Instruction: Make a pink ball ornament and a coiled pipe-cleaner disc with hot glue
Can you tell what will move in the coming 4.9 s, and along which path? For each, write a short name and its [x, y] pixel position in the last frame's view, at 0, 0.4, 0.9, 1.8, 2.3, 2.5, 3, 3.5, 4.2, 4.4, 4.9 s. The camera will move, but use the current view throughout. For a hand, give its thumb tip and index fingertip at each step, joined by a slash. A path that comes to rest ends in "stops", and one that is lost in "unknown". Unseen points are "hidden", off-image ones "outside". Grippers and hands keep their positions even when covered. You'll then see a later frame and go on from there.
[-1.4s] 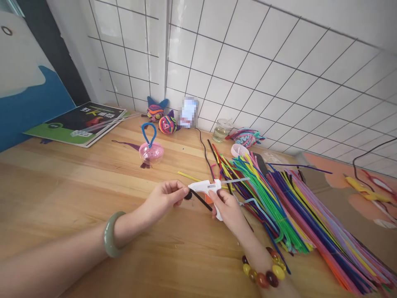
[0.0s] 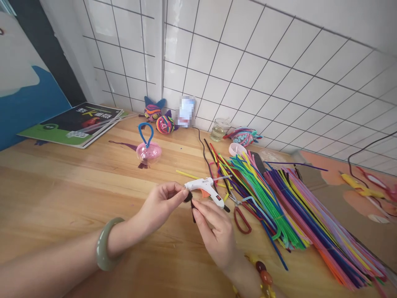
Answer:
black coiled pipe-cleaner disc: [189, 197] [189, 198] [192, 202] [196, 201] [195, 202] [194, 202] [192, 206] [192, 209] [189, 208] [190, 211] [188, 214]
left hand: [191, 192]/[188, 199] [191, 194]/[189, 200] [194, 198]/[192, 206] [186, 185]/[192, 197] [196, 204]/[193, 209] [196, 204]/[193, 209] [194, 202]/[193, 208] [194, 204]/[194, 209] [192, 198]/[195, 206] [193, 206]/[195, 211] [187, 209]/[189, 215]
right hand: [198, 213]/[190, 201] [196, 209]/[190, 202] [194, 208]/[190, 207] [198, 205]/[196, 210] [198, 207]/[195, 212] [198, 206]/[195, 213] [196, 211]/[194, 216] [195, 212]/[192, 218] [194, 213]/[191, 217] [195, 213]/[192, 220] [191, 216]/[187, 220]

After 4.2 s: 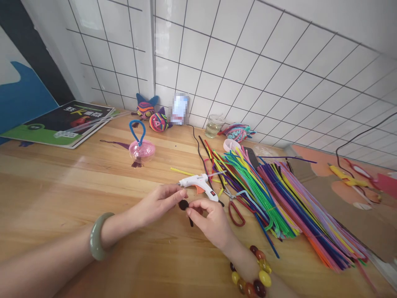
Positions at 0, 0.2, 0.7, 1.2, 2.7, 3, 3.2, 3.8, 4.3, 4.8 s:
black coiled pipe-cleaner disc: [184, 204] [185, 207] [182, 210] [183, 208] [171, 178] [170, 176] [170, 176] [175, 185] [182, 194] [183, 197]
red-handled scissors: [234, 209] [234, 209] [234, 209] [234, 209] [237, 208] [244, 204] [246, 188] [199, 210] [193, 215] [192, 219]
left hand: [186, 194]/[189, 202] [187, 202]/[189, 207] [181, 205]/[183, 212] [184, 202]/[185, 208] [172, 173]/[170, 181] [172, 171]/[170, 178] [172, 171]/[171, 178] [176, 180]/[175, 188] [183, 190]/[184, 193] [185, 192]/[186, 198]
right hand: [189, 209]/[186, 214] [189, 209]/[186, 216] [186, 212]/[182, 217] [187, 210]/[184, 215] [243, 209]/[239, 204] [245, 203]/[244, 195] [239, 191]/[244, 178] [196, 215]/[194, 199] [188, 216]/[190, 195] [187, 215]/[186, 191]

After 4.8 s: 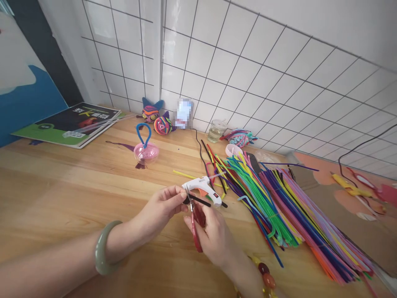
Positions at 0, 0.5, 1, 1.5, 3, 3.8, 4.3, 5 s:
black coiled pipe-cleaner disc: [186, 199] [186, 200] [187, 199] [186, 200] [180, 189] [190, 207] stops
red-handled scissors: [195, 222] [195, 224] [195, 224] [194, 225] [185, 227] [190, 232] stops
left hand: [188, 195]/[189, 201] [188, 194]/[187, 201] [188, 194]/[188, 202] [188, 195]/[188, 203] [180, 183]/[179, 188] [193, 201]/[189, 210] [192, 200]/[188, 209] [191, 202]/[186, 210]
right hand: [190, 218]/[189, 193] [188, 218]/[188, 198] [188, 218]/[188, 197] [188, 218]/[187, 198] [187, 228]/[186, 227] [193, 213]/[191, 206] stops

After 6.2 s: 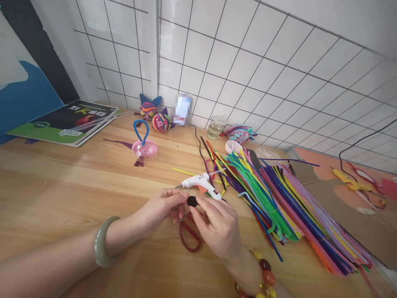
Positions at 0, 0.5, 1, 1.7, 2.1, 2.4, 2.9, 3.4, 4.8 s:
black coiled pipe-cleaner disc: [192, 201] [191, 204] [190, 204] [189, 206] [184, 202] [175, 187] [161, 169] [164, 173] [165, 174]
left hand: [189, 195]/[186, 209] [192, 201]/[191, 210] [194, 201]/[192, 209] [193, 198]/[189, 207] [190, 194]/[184, 202] [179, 180]/[175, 189] [165, 164]/[160, 172] [168, 168]/[164, 174] [169, 169]/[165, 175]
right hand: [196, 208]/[195, 201] [194, 210]/[192, 202] [194, 210]/[191, 202] [191, 211]/[189, 202] [192, 212]/[190, 202] [192, 212]/[189, 203] [196, 213]/[191, 207] [237, 182]/[233, 178] [256, 178]/[253, 179]

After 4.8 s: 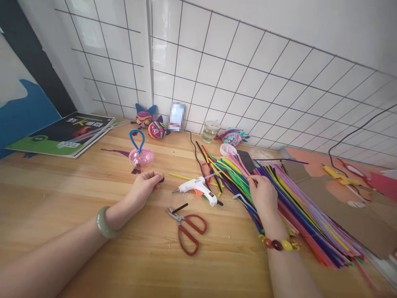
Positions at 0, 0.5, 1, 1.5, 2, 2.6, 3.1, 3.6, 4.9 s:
black coiled pipe-cleaner disc: [162, 180] [162, 179] [162, 179] [162, 179] [162, 179] [162, 180] [162, 179] [162, 180] [175, 192]
pink pipe cleaner: hidden hidden hidden [244, 175] [244, 173] [247, 168] [247, 179] [303, 175] [213, 188]
left hand: [165, 174]/[162, 180] [165, 174]/[162, 180] [165, 174]/[162, 180] [165, 173]/[161, 181] [165, 173]/[161, 180] [165, 173]/[161, 180] [165, 174]/[162, 181] [165, 174]/[162, 181] [179, 187]/[178, 195]
right hand: [250, 179]/[248, 180] [242, 181]/[241, 182] [243, 180]/[241, 178] [242, 181]/[240, 180] [243, 178]/[240, 179] [246, 179]/[246, 166] [244, 181]/[243, 172] [295, 178]/[289, 172] [224, 191]/[213, 181]

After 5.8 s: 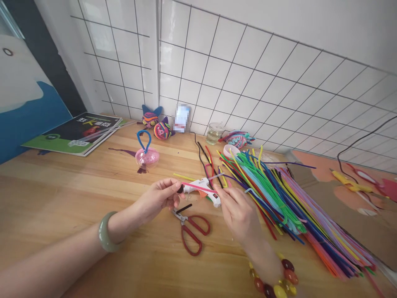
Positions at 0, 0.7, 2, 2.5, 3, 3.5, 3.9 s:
black coiled pipe-cleaner disc: [181, 190] [180, 187] [182, 189] [182, 190] [183, 193] [187, 200] [187, 200]
left hand: [181, 184]/[181, 190] [183, 186]/[184, 184] [182, 189]/[185, 185] [182, 186]/[185, 186] [184, 188]/[187, 190] [188, 194]/[189, 198] [187, 194]/[190, 198]
right hand: [223, 197]/[214, 185] [223, 196]/[213, 185] [222, 198]/[212, 187] [222, 198]/[212, 187] [215, 201]/[210, 189] [208, 201]/[201, 193] [210, 199]/[202, 195]

